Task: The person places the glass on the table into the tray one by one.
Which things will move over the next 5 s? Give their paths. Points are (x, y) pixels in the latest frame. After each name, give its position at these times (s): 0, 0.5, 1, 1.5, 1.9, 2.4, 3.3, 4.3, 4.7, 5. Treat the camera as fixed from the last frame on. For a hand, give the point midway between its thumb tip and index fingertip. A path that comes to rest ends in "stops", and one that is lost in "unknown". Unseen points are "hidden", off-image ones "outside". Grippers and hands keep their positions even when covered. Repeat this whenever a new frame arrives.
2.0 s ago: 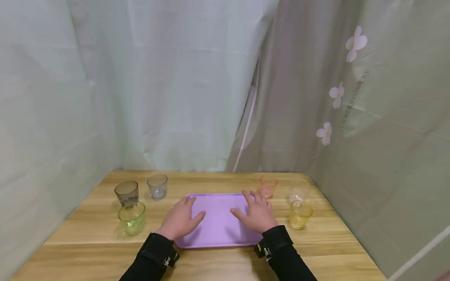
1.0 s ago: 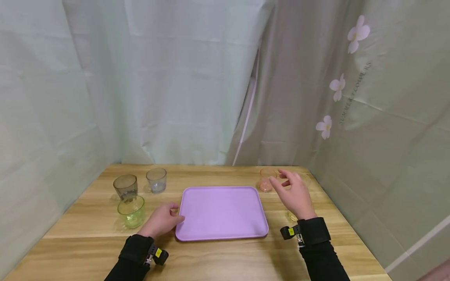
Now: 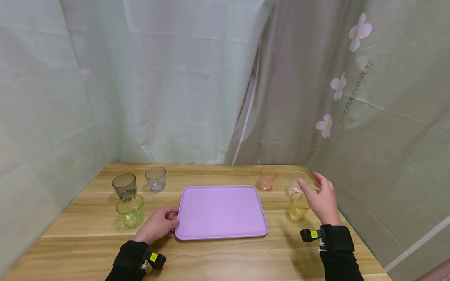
yellow glass: (299, 207) (299, 207) (299, 207) (299, 207) (298, 208) (299, 208) (297, 207) (294, 199) (293, 196) (291, 195)
right hand: (301, 177) (304, 184) (298, 195) (293, 202) (293, 205) (291, 205) (290, 204) (287, 198) (286, 194) (285, 193)

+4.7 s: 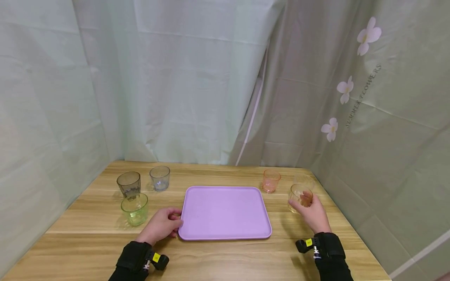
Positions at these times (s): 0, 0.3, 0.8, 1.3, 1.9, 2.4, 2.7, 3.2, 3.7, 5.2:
yellow glass: (300, 199) (299, 198) (297, 196) (296, 194) (293, 191) (289, 188) (286, 186) (282, 184) (277, 182) (265, 180)

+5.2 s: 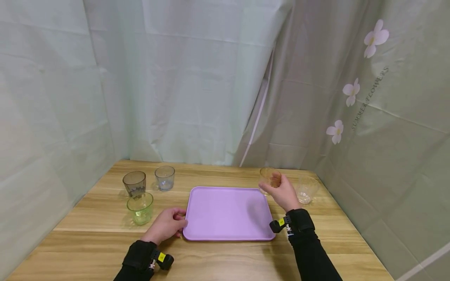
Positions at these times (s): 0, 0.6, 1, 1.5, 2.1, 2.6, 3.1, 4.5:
yellow glass: (269, 181) (264, 179) (260, 179) (254, 178) (247, 178) (240, 179) (233, 179) (211, 184)
right hand: (259, 180) (255, 178) (250, 178) (244, 177) (237, 178) (230, 178) (223, 179) (200, 184)

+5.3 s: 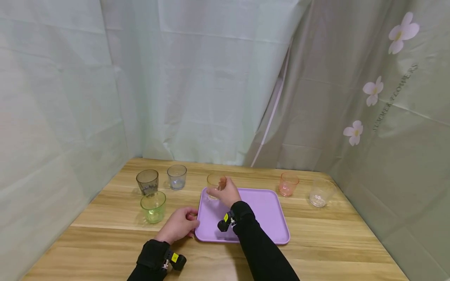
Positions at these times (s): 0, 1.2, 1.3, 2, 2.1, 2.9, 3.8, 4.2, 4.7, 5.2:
right hand: (205, 187) (207, 185) (209, 183) (215, 178) (217, 177) (225, 177) (234, 176) (240, 177) (247, 180) (253, 182)

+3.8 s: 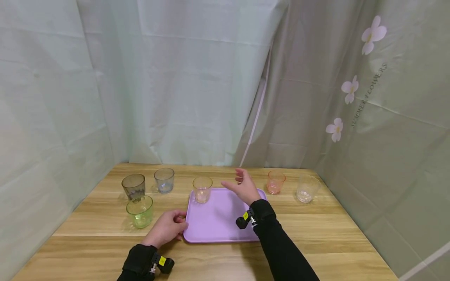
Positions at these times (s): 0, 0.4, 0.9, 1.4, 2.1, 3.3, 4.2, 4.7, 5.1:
right hand: (222, 176) (228, 177) (235, 180) (241, 182) (253, 179) (274, 172) (290, 169) (300, 170) (308, 171)

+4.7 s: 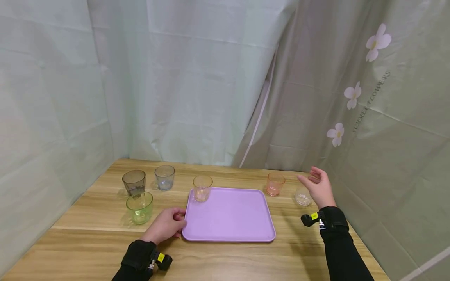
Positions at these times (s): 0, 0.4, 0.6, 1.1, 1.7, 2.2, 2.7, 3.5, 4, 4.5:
right hand: (300, 172) (308, 174) (310, 176) (310, 182) (305, 186) (303, 188) stops

